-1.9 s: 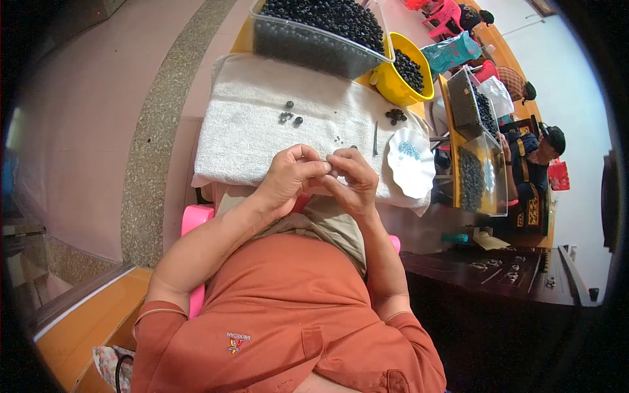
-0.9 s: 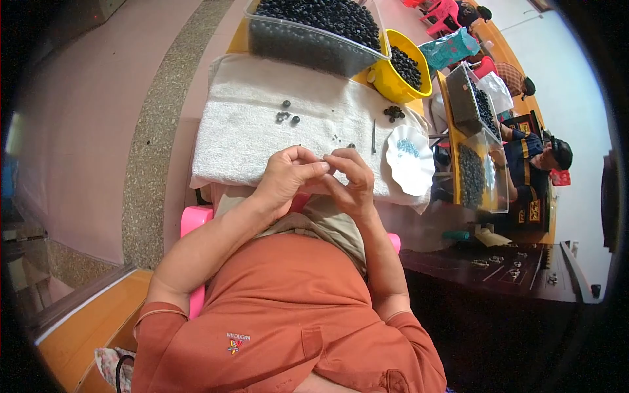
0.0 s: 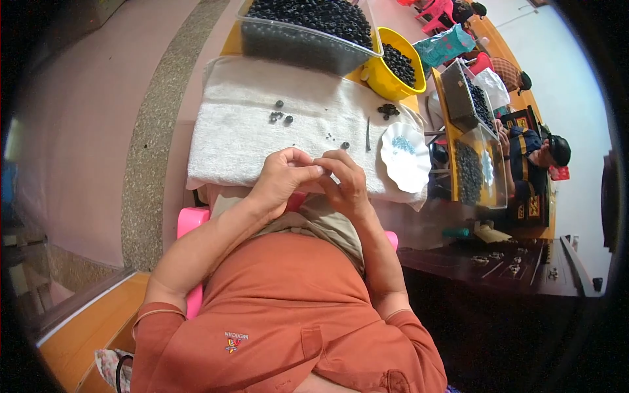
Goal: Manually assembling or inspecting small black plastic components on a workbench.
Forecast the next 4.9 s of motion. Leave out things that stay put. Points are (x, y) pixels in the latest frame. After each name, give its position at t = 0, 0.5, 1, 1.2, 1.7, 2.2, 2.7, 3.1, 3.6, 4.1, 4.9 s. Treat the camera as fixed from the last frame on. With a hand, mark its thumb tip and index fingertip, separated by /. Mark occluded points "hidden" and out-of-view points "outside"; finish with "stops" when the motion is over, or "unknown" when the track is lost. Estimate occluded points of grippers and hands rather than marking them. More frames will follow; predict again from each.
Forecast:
left hand: (318, 169)/(312, 161) (320, 166)/(314, 161) (320, 166)/(318, 162) stops
right hand: (319, 176)/(319, 161) (320, 174)/(324, 159) (320, 173)/(325, 157) (321, 175)/(325, 161) (329, 169)/(328, 166) stops

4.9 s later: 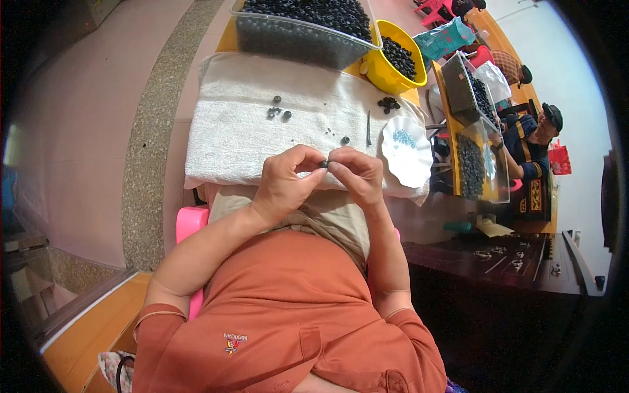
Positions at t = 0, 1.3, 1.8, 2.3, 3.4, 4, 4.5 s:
left hand: (322, 170)/(320, 161) (317, 162)/(314, 158) (315, 161)/(311, 157) (312, 160)/(306, 159) (316, 161)/(310, 157) (318, 161)/(317, 158) (318, 160)/(316, 159)
right hand: (332, 168)/(330, 162) (320, 170)/(326, 155) (318, 169)/(323, 151) (312, 166)/(315, 150) (316, 170)/(321, 152) (320, 168)/(325, 153) (327, 163)/(334, 149)

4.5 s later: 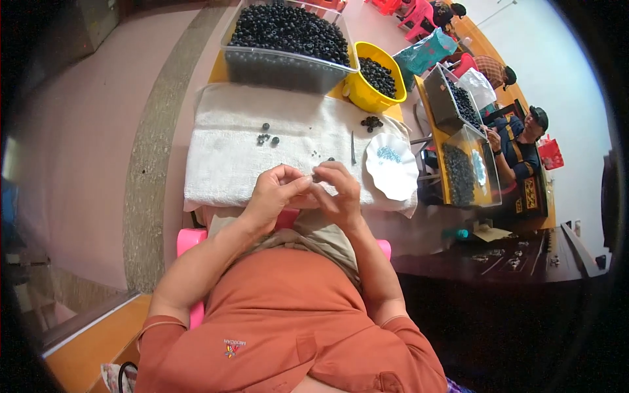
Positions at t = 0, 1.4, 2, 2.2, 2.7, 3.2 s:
round black plastic cap: (274, 141) (284, 140) (292, 154) (295, 160) (303, 175) (303, 179)
left hand: (305, 181)/(303, 179) (297, 172)/(294, 172) stops
right hand: (313, 183)/(318, 169) (288, 146)/(288, 136) (299, 182)/(299, 169) (298, 184)/(300, 170) (299, 182)/(303, 170) (299, 189)/(301, 178)

